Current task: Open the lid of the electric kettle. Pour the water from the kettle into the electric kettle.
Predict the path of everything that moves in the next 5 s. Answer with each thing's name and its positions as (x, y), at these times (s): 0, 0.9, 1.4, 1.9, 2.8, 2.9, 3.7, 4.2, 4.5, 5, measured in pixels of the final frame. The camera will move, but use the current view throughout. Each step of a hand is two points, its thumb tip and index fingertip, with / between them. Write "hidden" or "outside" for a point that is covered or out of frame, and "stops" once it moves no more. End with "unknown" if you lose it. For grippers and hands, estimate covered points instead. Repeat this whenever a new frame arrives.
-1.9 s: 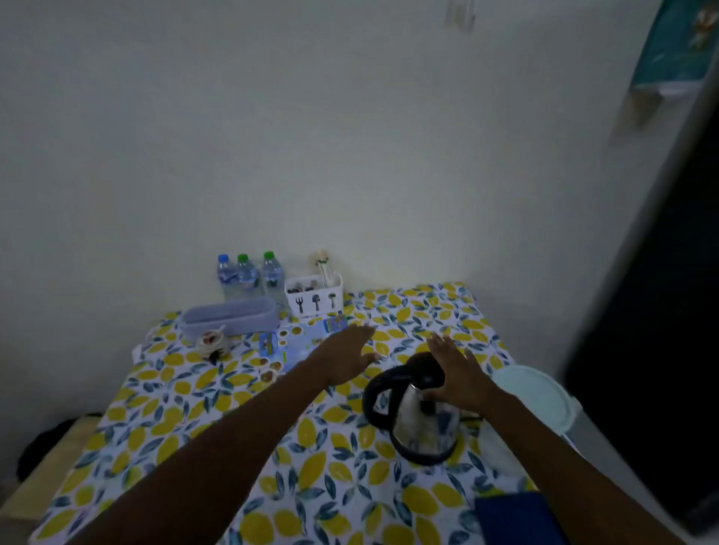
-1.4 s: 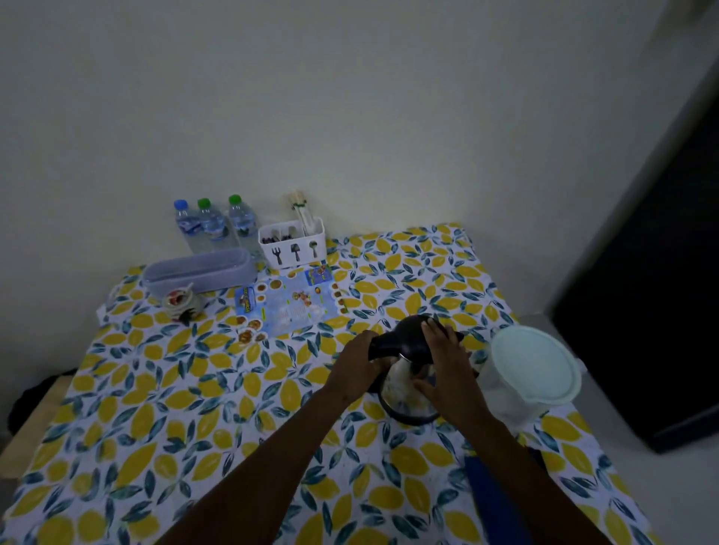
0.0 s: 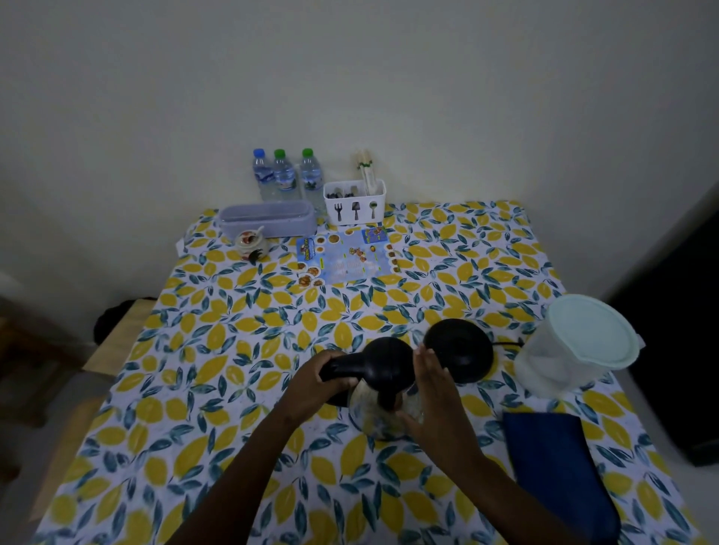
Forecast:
clear plastic pitcher with mint lid: (575, 348) (575, 348) (575, 348) (575, 348) (575, 348) (577, 346) (558, 345) (516, 348) (488, 351) (467, 342)
left hand: (359, 376)/(354, 362) (381, 349)/(371, 324) (303, 355)/(314, 340) (362, 360)/(357, 327) (632, 362)/(613, 319) (632, 373)/(609, 319) (606, 365)/(597, 320) (546, 361)/(530, 311) (512, 357)/(478, 305) (483, 354)/(437, 306)
right hand: (395, 406)/(420, 351) (401, 413)/(423, 359) (387, 431)/(419, 363) (400, 427)/(430, 373) (658, 366)/(662, 359) (649, 344)/(642, 343) (607, 328)/(619, 342) (550, 307)/(567, 322) (504, 297)/(520, 303) (465, 295)/(496, 300)

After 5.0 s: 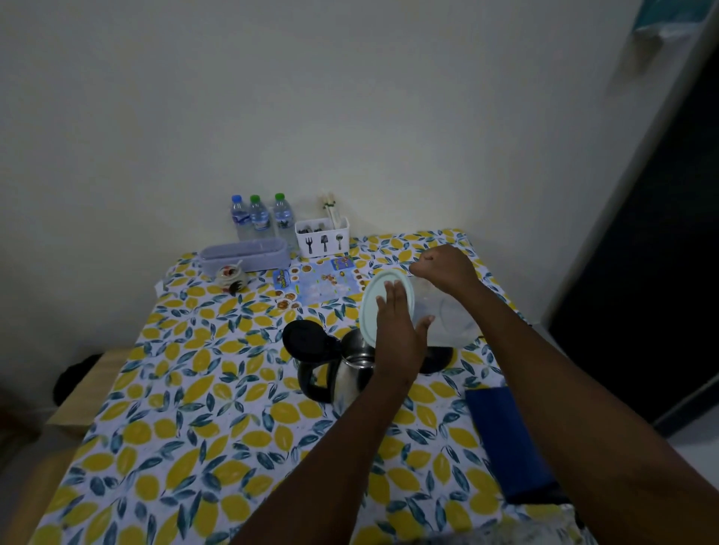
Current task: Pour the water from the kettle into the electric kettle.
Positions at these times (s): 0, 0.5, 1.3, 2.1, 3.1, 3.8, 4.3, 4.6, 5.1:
clear plastic pitcher with mint lid: (420, 310) (423, 305) (422, 307) (420, 306) (481, 329) (503, 320) (508, 324) stops
left hand: (431, 314)/(394, 284) (432, 308)/(393, 280) (429, 311)/(390, 283) (426, 310)/(386, 282) (510, 333)/(500, 297) (526, 334)/(525, 299) (505, 334)/(492, 308) (433, 350)/(426, 328) (317, 356)/(279, 331)
right hand: (413, 274)/(434, 271) (410, 265)/(432, 267) (409, 269)/(430, 269) (404, 268)/(427, 270) (514, 302)/(517, 311) (537, 301)/(541, 311) (541, 335)/(550, 311) (448, 376)/(471, 332) (371, 390)/(400, 334)

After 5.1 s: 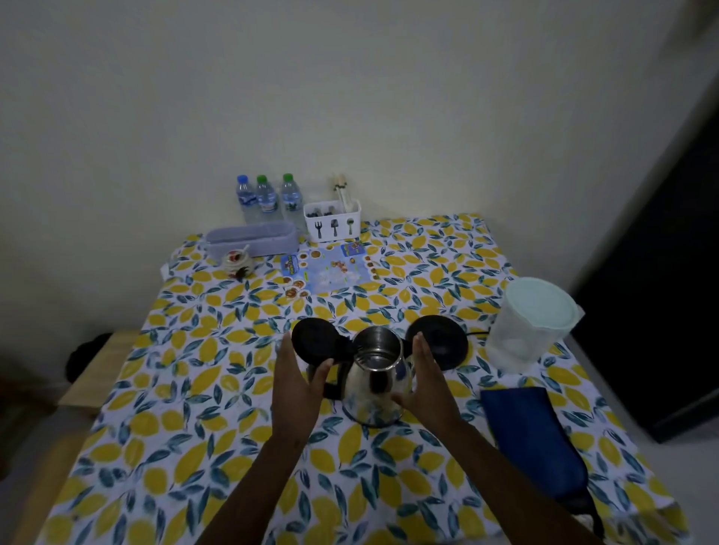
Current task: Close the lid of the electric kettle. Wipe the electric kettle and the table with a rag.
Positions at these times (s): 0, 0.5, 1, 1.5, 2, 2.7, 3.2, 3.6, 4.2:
dark blue rag: (535, 443) (535, 443) (535, 443) (531, 443) (524, 442) (411, 341) (379, 350) (375, 357) (407, 346)
left hand: (329, 360)/(289, 331) (393, 360)/(391, 330) (409, 359)/(410, 336) (483, 403)/(481, 382) (483, 411)/(484, 394) (387, 367)/(357, 342) (382, 367)/(350, 344) (359, 369)/(345, 347) (390, 360)/(367, 337)
right hand: (384, 394)/(416, 336) (392, 390)/(417, 336) (417, 394)/(436, 346) (499, 435)/(516, 400) (520, 434)/(513, 410) (405, 335)/(394, 315) (377, 360)/(363, 342) (371, 347)/(357, 339) (399, 332)/(401, 332)

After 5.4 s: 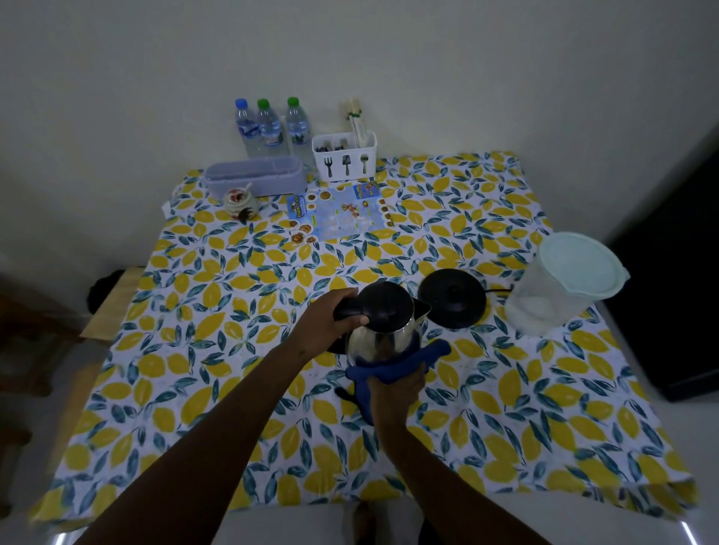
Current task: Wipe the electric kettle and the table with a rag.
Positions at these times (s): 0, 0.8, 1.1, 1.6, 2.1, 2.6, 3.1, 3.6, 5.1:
steel electric kettle with black lid and handle: (382, 330) (374, 283) stops
dark blue rag: (388, 373) (445, 336) (432, 360) (394, 366) (409, 370) (423, 388) (384, 419) (445, 381) (547, 355)
left hand: (365, 321)/(355, 293) (355, 281)/(342, 279) (345, 288)/(332, 277) (341, 414)/(306, 374) (339, 434)/(304, 376) (337, 436)/(298, 383) (337, 434)/(298, 383) (380, 436)/(357, 386) (352, 311)/(329, 290)
right hand: (367, 373)/(411, 358) (438, 359)/(443, 338) (400, 373)/(418, 341) (365, 388)/(367, 362) (382, 381)/(383, 356) (406, 400)/(402, 374) (375, 445)/(365, 421) (422, 389)/(424, 363) (387, 299)/(389, 250)

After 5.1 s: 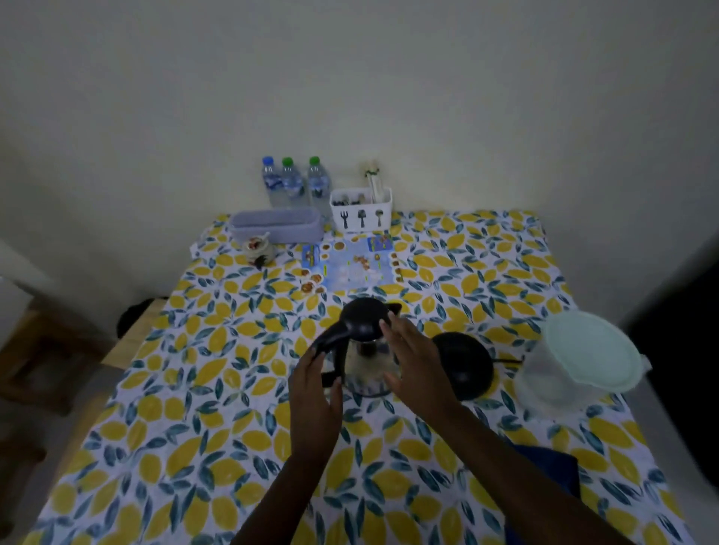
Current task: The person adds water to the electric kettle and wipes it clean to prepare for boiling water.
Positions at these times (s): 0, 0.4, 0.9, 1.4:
steel electric kettle with black lid and handle: (365, 348) (362, 349) (414, 324) (459, 341)
left hand: (340, 379)/(320, 354) (332, 357)/(325, 358) (376, 328)/(372, 321) (422, 331)/(420, 322)
right hand: (378, 368)/(382, 318) (358, 355)/(361, 302) (408, 330)/(422, 276) (453, 344)/(477, 295)

